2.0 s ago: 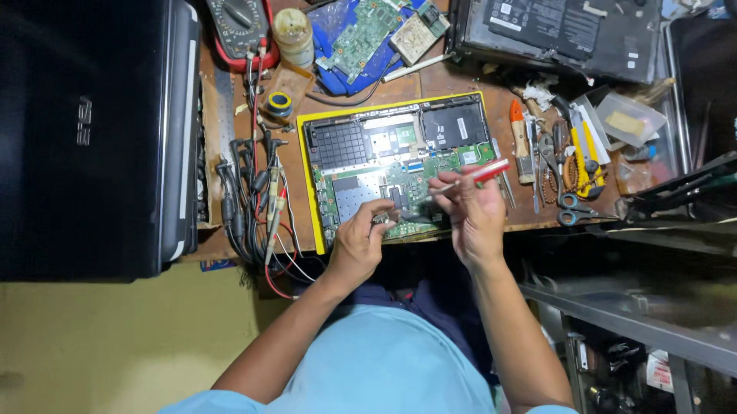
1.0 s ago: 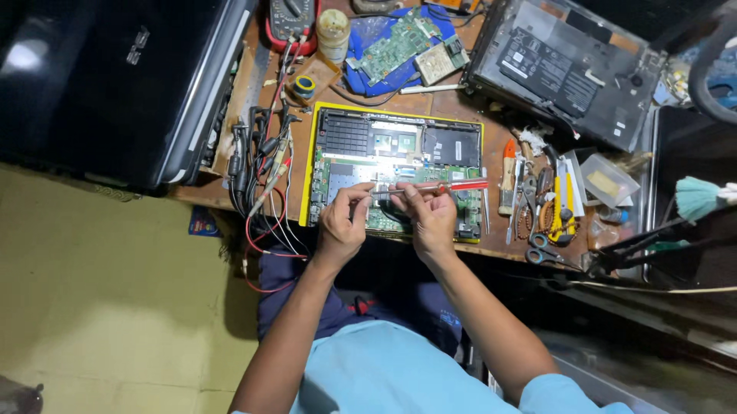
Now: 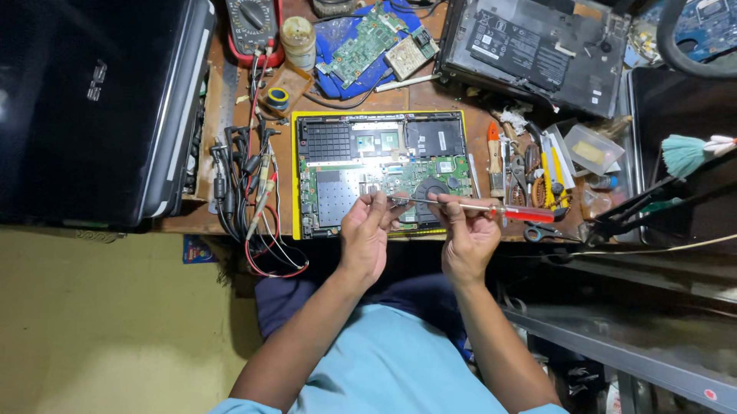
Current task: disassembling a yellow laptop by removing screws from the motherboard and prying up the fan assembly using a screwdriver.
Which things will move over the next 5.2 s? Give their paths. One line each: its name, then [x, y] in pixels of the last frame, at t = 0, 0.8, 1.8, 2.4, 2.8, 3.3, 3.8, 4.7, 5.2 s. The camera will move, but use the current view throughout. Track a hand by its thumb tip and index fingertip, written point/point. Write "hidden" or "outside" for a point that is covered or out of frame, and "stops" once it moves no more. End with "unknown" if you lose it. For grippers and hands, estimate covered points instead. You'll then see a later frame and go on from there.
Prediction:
red-handled screwdriver: [484, 208] [487, 220] [491, 136] [468, 123] [474, 119] [478, 109] [473, 109] [516, 135] [547, 190]
left hand: [381, 193]/[382, 196] [387, 194]/[391, 202] [430, 203]/[419, 180] [442, 153]/[446, 154] [435, 156]/[451, 151] [444, 149]/[452, 159] [444, 139]/[449, 151] [431, 179]/[434, 155] [411, 193]/[419, 180]
right hand: [451, 201]/[457, 203] [451, 208]/[466, 212] [461, 145]/[463, 146] [438, 140]/[458, 145] [455, 118]/[467, 110] [460, 122]/[472, 82] [458, 114]/[469, 85] [505, 128]/[498, 130] [573, 185]/[546, 182]

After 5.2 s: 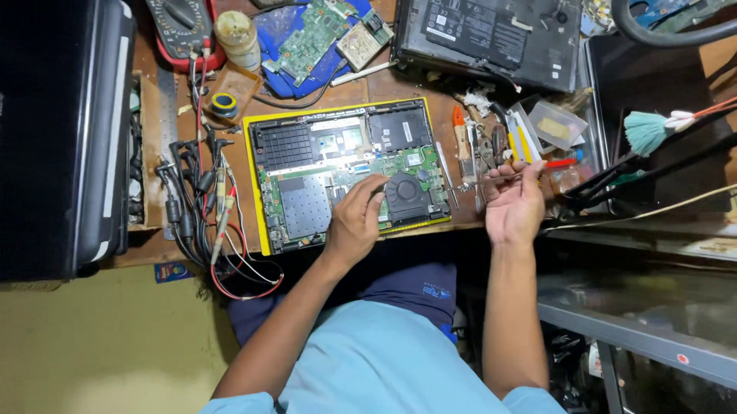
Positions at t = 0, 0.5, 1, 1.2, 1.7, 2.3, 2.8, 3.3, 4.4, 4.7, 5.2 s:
red-handled screwdriver: [518, 173] [454, 171] [443, 167] [444, 167] [447, 170] [464, 178] [464, 179] [452, 172] [418, 164] [425, 164] [408, 171]
left hand: [381, 195]/[387, 179] [381, 195]/[384, 181] [377, 193]/[377, 181] [375, 192]/[374, 181] [376, 188]/[376, 186] [362, 177]/[364, 177] [367, 182]/[367, 182] [363, 196]/[365, 182] [389, 182]/[402, 188] [391, 187]/[402, 183] [390, 189]/[403, 194]
right hand: [543, 166]/[516, 164] [461, 163]/[434, 169] [422, 167]/[423, 166] [422, 167]/[425, 166] [420, 170]/[424, 169] [439, 174]/[442, 173] [438, 175]/[441, 176] [414, 177]/[414, 181] [400, 180]/[396, 132] [411, 159]/[421, 151] [408, 172]/[383, 169]

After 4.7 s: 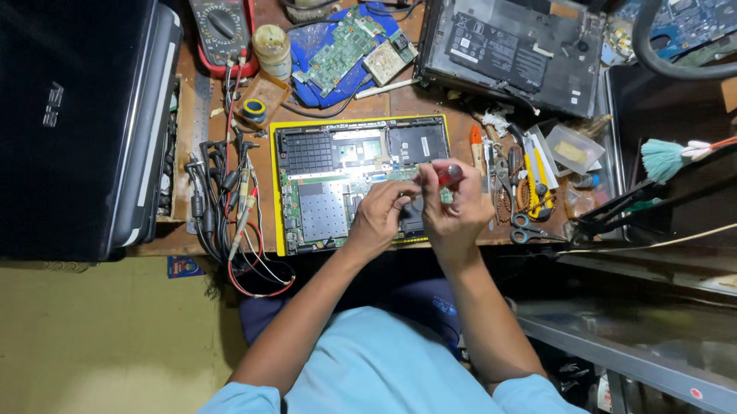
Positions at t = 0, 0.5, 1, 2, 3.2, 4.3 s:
red-handled screwdriver: [443, 177] [427, 183] [426, 169] [433, 178] [424, 188] [470, 181]
left hand: [408, 199]/[419, 195] [406, 200]/[419, 206] [416, 200]/[426, 202] [411, 195]/[417, 202] [406, 200]/[411, 209] [397, 189]/[400, 186]
right hand: [430, 171]/[440, 165] [427, 183]/[403, 180] [439, 168]/[412, 167] [437, 161]/[423, 178] [419, 177]/[411, 189] [437, 179]/[434, 180]

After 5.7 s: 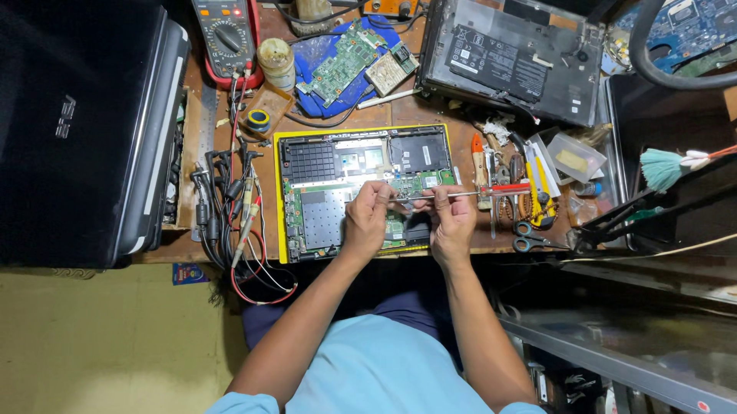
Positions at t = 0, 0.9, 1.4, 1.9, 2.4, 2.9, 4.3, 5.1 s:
red-handled screwdriver: [466, 193] [497, 187] [504, 194] [486, 204] [482, 209] [481, 174] [449, 165] [446, 159]
left hand: [384, 190]/[395, 196] [410, 208]/[408, 212] [397, 197]/[401, 209] [386, 191]/[399, 208] [386, 191]/[397, 206] [401, 210]/[403, 187] [416, 183]/[425, 187] [413, 186]/[433, 184]
right hand: [442, 189]/[437, 190] [453, 191]/[449, 196] [458, 193]/[451, 198] [442, 198]/[437, 202] [432, 201]/[430, 204] [440, 179]/[440, 185] [434, 168]/[437, 125] [431, 156]/[439, 142]

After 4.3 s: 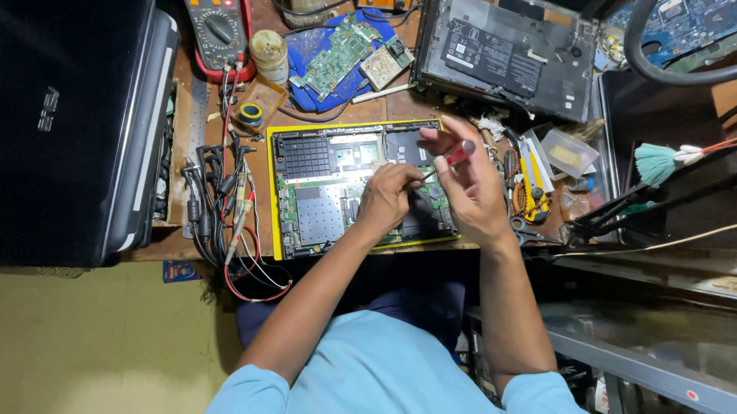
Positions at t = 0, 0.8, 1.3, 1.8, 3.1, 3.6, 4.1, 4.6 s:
red-handled screwdriver: [449, 161] [445, 155] [441, 159] [446, 159] [439, 178] [440, 179] [444, 184] [437, 183]
small metal clump of screws: hidden hidden hidden hidden [374, 195] [376, 196] [368, 198] [358, 200]
left hand: [413, 179]/[422, 183] [411, 182]/[430, 181] [414, 183]/[427, 188] [416, 181]/[424, 190] [369, 199]/[367, 187] [369, 196]/[370, 194] [356, 192]/[364, 197] [344, 193]/[356, 197]
right hand: [434, 165]/[437, 121] [430, 152]/[439, 138] [428, 161]/[429, 130] [426, 160]/[445, 123] [408, 178]/[408, 178] [406, 179]/[407, 182] [418, 179]/[417, 182] [401, 179]/[401, 181]

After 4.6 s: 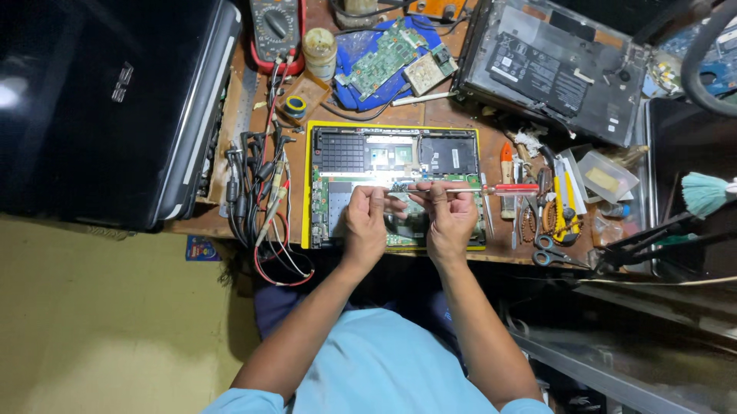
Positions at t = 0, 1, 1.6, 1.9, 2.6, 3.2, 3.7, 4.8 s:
red-handled screwdriver: [472, 190] [388, 176] [345, 175] [334, 173] [316, 167] [322, 165] [307, 169] [313, 168]
left hand: [379, 189]/[389, 195] [294, 207]/[288, 188] [310, 222]/[306, 198] [321, 204]/[315, 190] [338, 197]/[320, 186] [329, 191]/[326, 189] [313, 187]/[323, 201] [304, 187]/[320, 193]
right hand: [436, 182]/[436, 184] [343, 189]/[344, 187] [328, 194]/[327, 192] [328, 197]/[327, 195] [296, 183]/[317, 169] [305, 176]/[317, 159] [307, 180]/[295, 157] [300, 188]/[285, 147]

